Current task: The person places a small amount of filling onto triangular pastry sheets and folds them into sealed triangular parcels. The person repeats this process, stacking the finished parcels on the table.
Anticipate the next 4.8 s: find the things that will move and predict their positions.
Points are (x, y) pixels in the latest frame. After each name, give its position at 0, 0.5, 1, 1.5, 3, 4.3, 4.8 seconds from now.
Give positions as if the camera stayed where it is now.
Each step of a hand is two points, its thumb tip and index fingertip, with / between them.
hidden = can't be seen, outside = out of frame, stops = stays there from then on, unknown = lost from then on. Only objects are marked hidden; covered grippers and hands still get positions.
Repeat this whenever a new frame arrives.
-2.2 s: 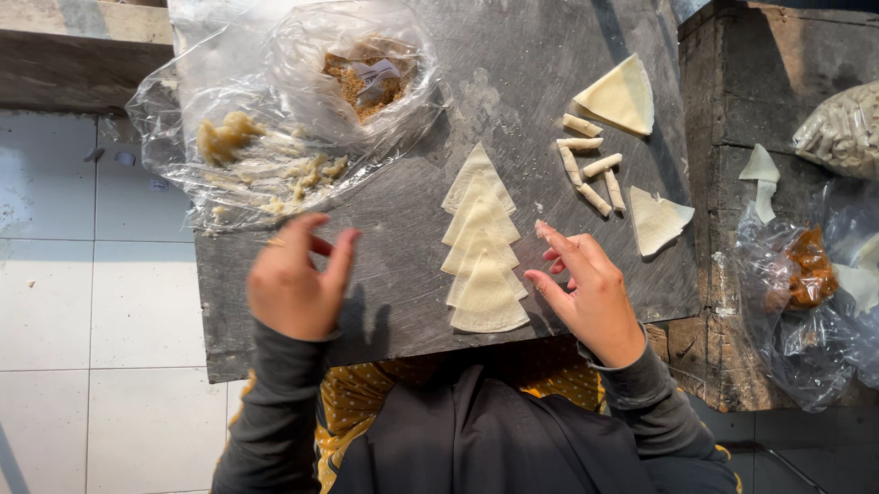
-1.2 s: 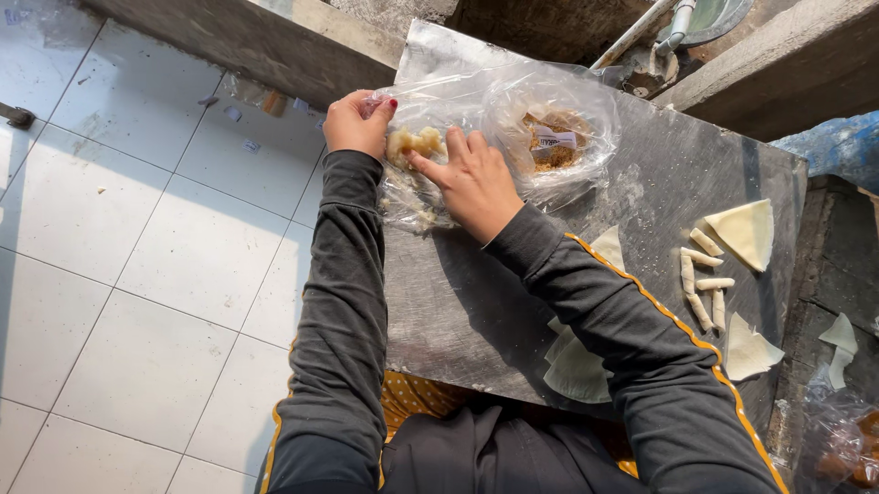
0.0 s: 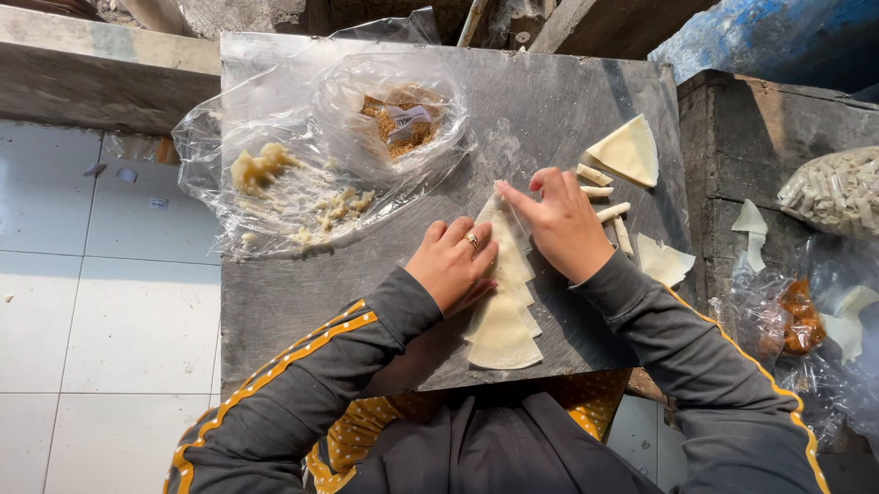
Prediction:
right hand: (529, 212)/(503, 188) (544, 195)/(517, 157) (531, 213)/(501, 175) (538, 216)/(511, 175) (533, 237)/(512, 201) stops

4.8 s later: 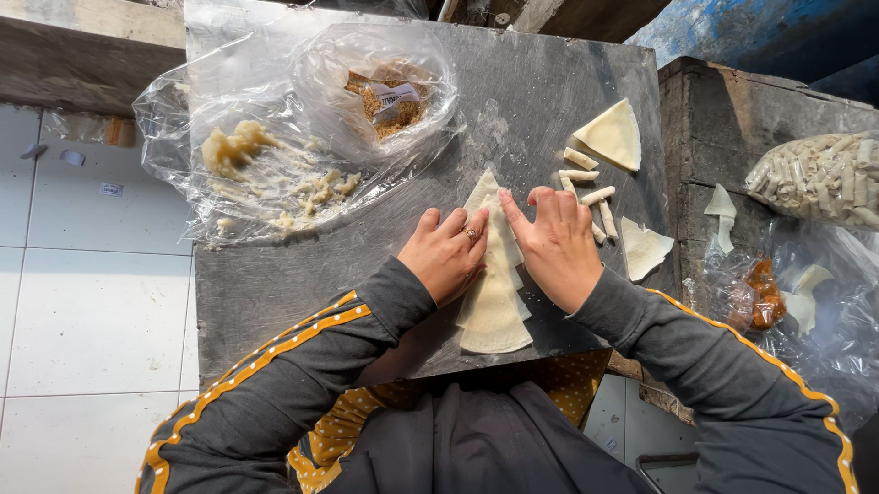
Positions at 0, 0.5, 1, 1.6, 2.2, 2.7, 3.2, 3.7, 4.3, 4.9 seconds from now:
left hand: (477, 266)/(482, 225) (477, 263)/(479, 232) (480, 263)/(482, 224) (481, 264)/(484, 225) (478, 262)/(481, 225) (491, 280)/(484, 242) (481, 267)/(485, 246) (481, 267)/(486, 245) (478, 268)/(476, 250) (477, 268)/(477, 250)
right hand: (532, 228)/(506, 192) (524, 223)/(502, 185) (528, 227)/(496, 192) (535, 209)/(502, 176) (556, 187)/(518, 151) (543, 244)/(499, 213) (551, 221)/(508, 183) (550, 216)/(509, 181) (546, 230)/(502, 202) (543, 250)/(508, 212)

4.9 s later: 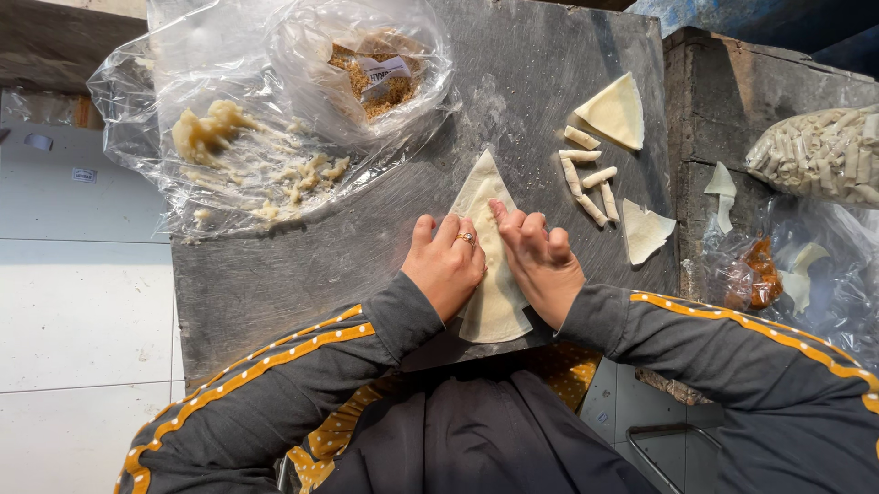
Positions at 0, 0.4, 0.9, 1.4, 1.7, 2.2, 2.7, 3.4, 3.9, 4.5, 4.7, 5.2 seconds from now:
left hand: (471, 258)/(470, 239) (470, 257)/(468, 244) (494, 275)/(484, 210) (491, 280)/(492, 212) (487, 280)/(501, 206) (501, 270)/(524, 211) (519, 282)/(550, 221) (515, 309)/(511, 270) (499, 305)/(507, 271) (504, 304)/(512, 270) (504, 321)/(501, 290) (499, 325)/(492, 299)
right hand: (540, 238)/(502, 198) (526, 242)/(501, 194) (521, 244)/(490, 205) (557, 239)/(520, 198) (557, 233)/(524, 198) (570, 212)/(539, 192) (565, 279)/(524, 234) (542, 241)/(508, 225) (552, 217)/(522, 196) (541, 240)/(507, 227) (535, 265)/(492, 261) (552, 237)/(505, 228)

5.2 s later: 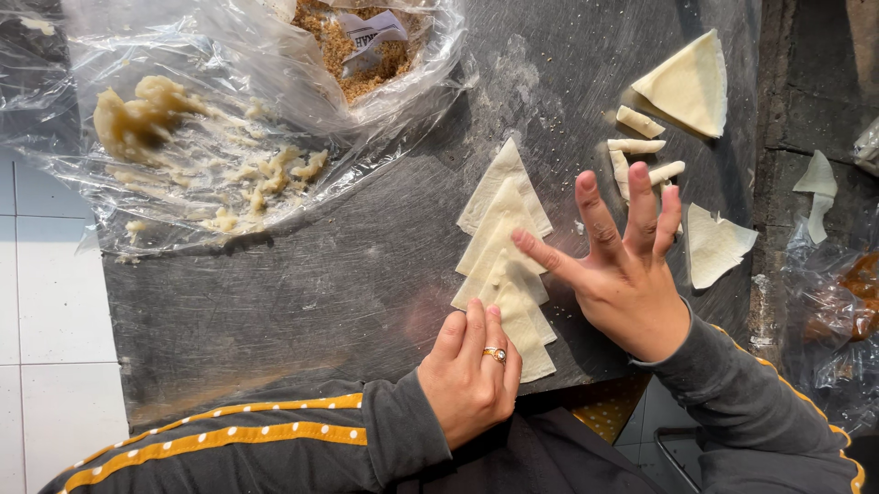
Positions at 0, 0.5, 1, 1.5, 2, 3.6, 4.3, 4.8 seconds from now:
left hand: (497, 357)/(491, 324) (496, 359)/(486, 325) (496, 353)/(481, 328) (503, 346)/(501, 336) (151, 77)/(80, 58) unknown
right hand: (576, 246)/(514, 234) (594, 252)/(528, 241) (574, 278)/(510, 273) (591, 221)/(523, 205) (282, 140)/(209, 160) (525, 255)/(448, 260) (578, 285)/(522, 273) (566, 284)/(508, 277)

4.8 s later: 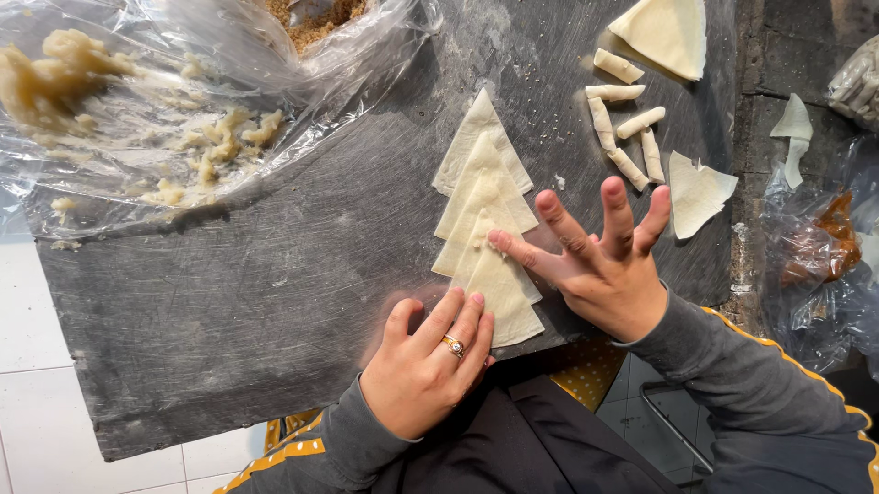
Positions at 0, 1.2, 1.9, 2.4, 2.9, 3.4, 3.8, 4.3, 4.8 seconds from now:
small white paper scoop: (313, 8) (313, 8) (313, 8) (313, 8) (313, 8) (313, 8) (313, 8) outside (410, 31)
left hand: (485, 353)/(487, 309) (483, 351)/(484, 313) (477, 348)/(474, 328) (471, 350)/(478, 313) (488, 348)/(494, 315) (481, 349)/(495, 316) (486, 344)/(503, 314) stops
right hand: (558, 237)/(498, 234) (483, 238)/(465, 190) (275, 55)/outside (559, 231)/(602, 171) (538, 333)/(573, 305) (510, 152)/(512, 76) outside outside (456, 23)/outside

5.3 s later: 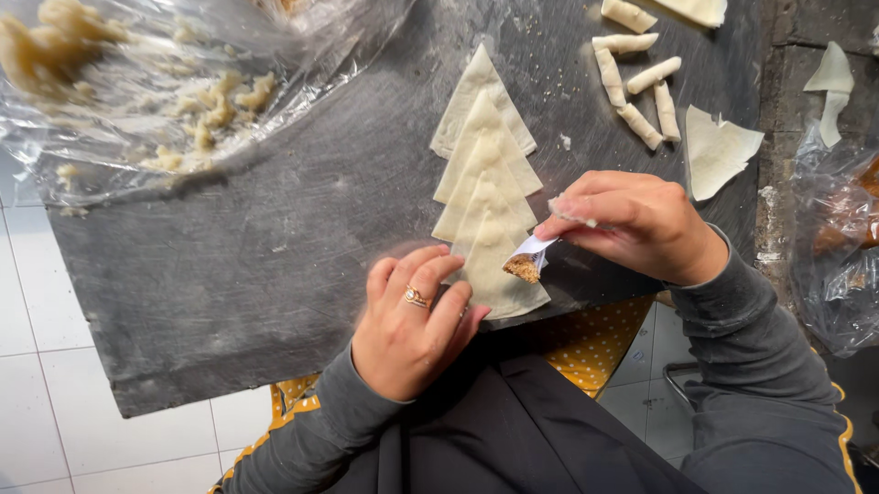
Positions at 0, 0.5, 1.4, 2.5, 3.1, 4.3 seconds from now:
small white paper scoop: (529, 258) (514, 285) (522, 270) hidden hidden hidden
left hand: (479, 310)/(465, 287) (490, 316)/(473, 282) (487, 317)/(476, 282) (478, 312)/(472, 269) (478, 306)/(482, 271) (469, 308)/(453, 301)
right hand: (558, 236)/(559, 203) (538, 307)/(511, 319) (553, 272)/(549, 261) (441, 58)/(439, 7) (503, 313)/(538, 235) (526, 298)/(573, 232)

